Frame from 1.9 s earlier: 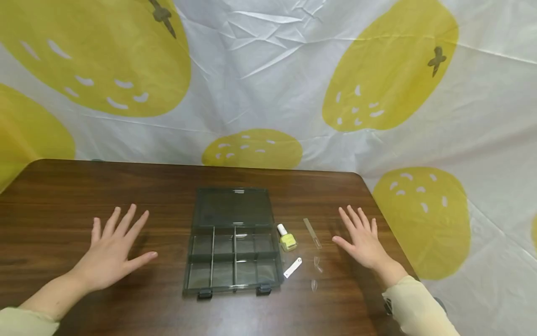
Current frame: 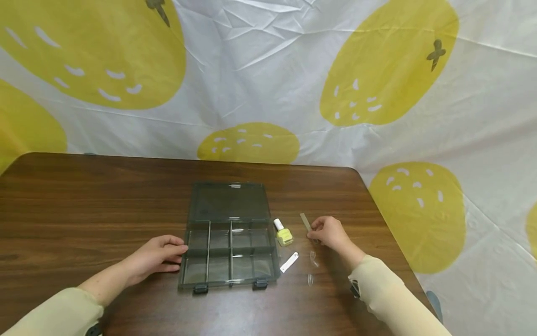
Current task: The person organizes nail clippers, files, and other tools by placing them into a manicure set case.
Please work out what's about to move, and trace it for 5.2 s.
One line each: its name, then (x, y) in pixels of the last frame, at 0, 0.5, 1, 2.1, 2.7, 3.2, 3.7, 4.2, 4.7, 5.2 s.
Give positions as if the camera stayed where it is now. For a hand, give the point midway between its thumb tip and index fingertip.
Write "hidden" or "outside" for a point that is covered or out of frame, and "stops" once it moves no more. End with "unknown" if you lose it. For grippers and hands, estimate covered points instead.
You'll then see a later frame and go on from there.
slim translucent nail file: (308, 227) (304, 228) (303, 227) (295, 224) (273, 224) (258, 227) (258, 240) (258, 240) (253, 241) (250, 240)
right hand: (311, 229) (311, 233) (311, 229) (302, 225) (284, 223) (270, 224) (268, 226) (278, 230) (279, 234) (286, 237)

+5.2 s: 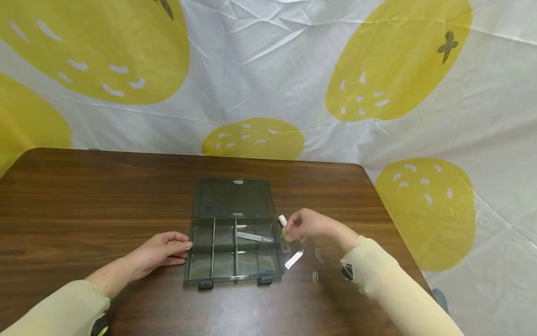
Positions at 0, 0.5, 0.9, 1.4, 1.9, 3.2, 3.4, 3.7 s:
silver nail clipper: (294, 259) (294, 259) (293, 259) (298, 255) (303, 244) (296, 238) (291, 238) (281, 237)
right hand: (290, 234) (298, 245) (300, 252) (302, 246) (304, 234) (296, 226) (291, 225) (283, 225)

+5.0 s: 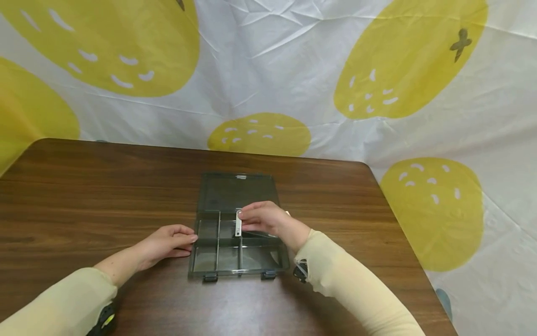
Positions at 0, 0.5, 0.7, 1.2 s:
silver nail clipper: (238, 224) (229, 233) stops
right hand: (244, 212) (244, 212) (249, 210) (284, 203)

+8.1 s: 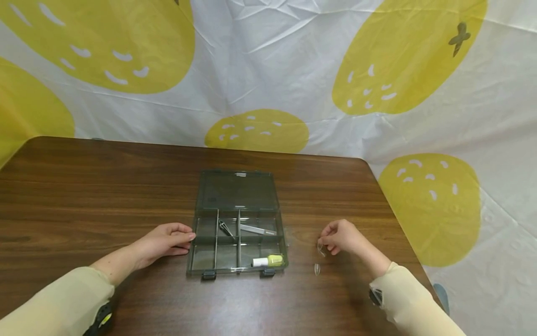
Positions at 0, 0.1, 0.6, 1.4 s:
clear artificial nail tip: (319, 246) (319, 246) (316, 245) (306, 238)
right hand: (320, 237) (320, 238) (316, 238) (307, 230)

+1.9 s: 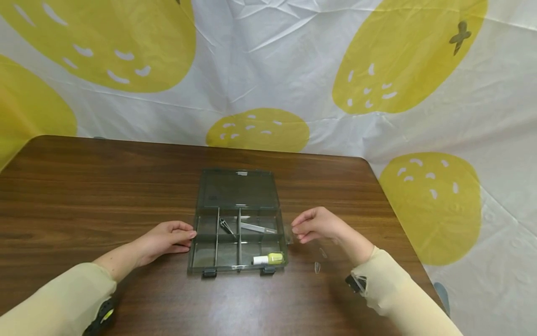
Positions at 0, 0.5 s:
clear artificial nail tip: (293, 232) (274, 233)
right hand: (295, 226) (279, 226)

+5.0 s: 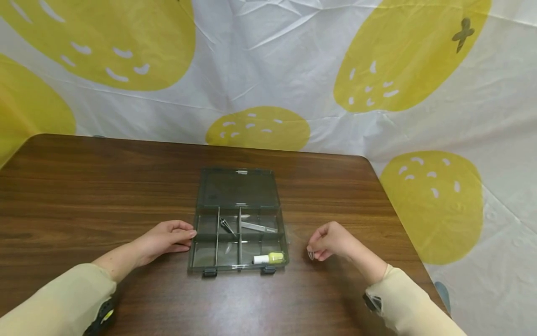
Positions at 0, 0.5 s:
clear artificial nail tip: (310, 253) (303, 244)
right hand: (310, 244) (303, 235)

